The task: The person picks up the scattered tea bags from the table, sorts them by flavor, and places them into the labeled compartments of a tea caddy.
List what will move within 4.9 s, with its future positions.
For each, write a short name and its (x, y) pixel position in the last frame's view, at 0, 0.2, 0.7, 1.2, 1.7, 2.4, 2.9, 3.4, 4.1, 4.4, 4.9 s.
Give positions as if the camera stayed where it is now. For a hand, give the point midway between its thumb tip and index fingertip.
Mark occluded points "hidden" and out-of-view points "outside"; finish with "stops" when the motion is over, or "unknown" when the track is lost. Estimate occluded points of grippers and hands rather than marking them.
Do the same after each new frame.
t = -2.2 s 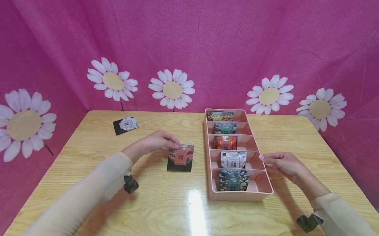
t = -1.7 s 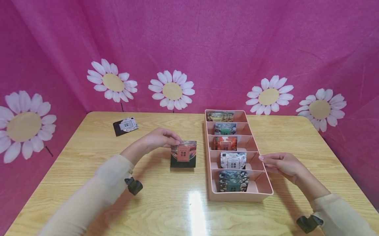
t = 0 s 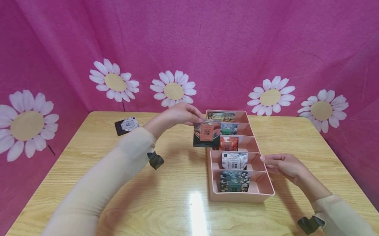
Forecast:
red and black tea bag: (207, 133) (213, 132) (224, 133) (229, 142) stops
white and black tea bag: (127, 126) (127, 126) (127, 126) (127, 126) (127, 126) (127, 126) (127, 126) (130, 126) (132, 127) (141, 132) (148, 139)
left hand: (205, 120) (211, 119) (221, 121) (227, 130) (225, 138) (214, 123) (166, 116) (132, 125) (132, 136) (141, 139) (156, 151)

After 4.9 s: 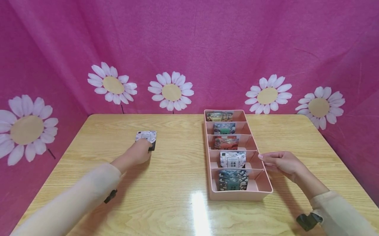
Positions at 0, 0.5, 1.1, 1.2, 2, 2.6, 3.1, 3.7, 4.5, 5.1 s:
white and black tea bag: (146, 140) (161, 151) (165, 155) (164, 155) (165, 154) (165, 154) (166, 156) (169, 155) (172, 153) (180, 149)
left hand: (155, 152) (170, 163) (166, 148) (164, 147) (164, 148) (163, 148) (162, 147) (166, 143) (169, 142) (177, 137)

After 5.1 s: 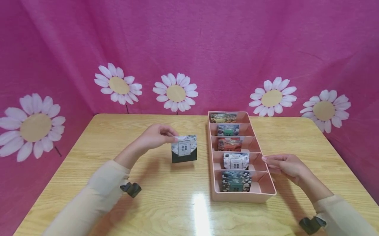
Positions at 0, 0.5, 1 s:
white and black tea bag: (184, 149) (206, 147) (224, 147)
left hand: (181, 137) (200, 136) (218, 134)

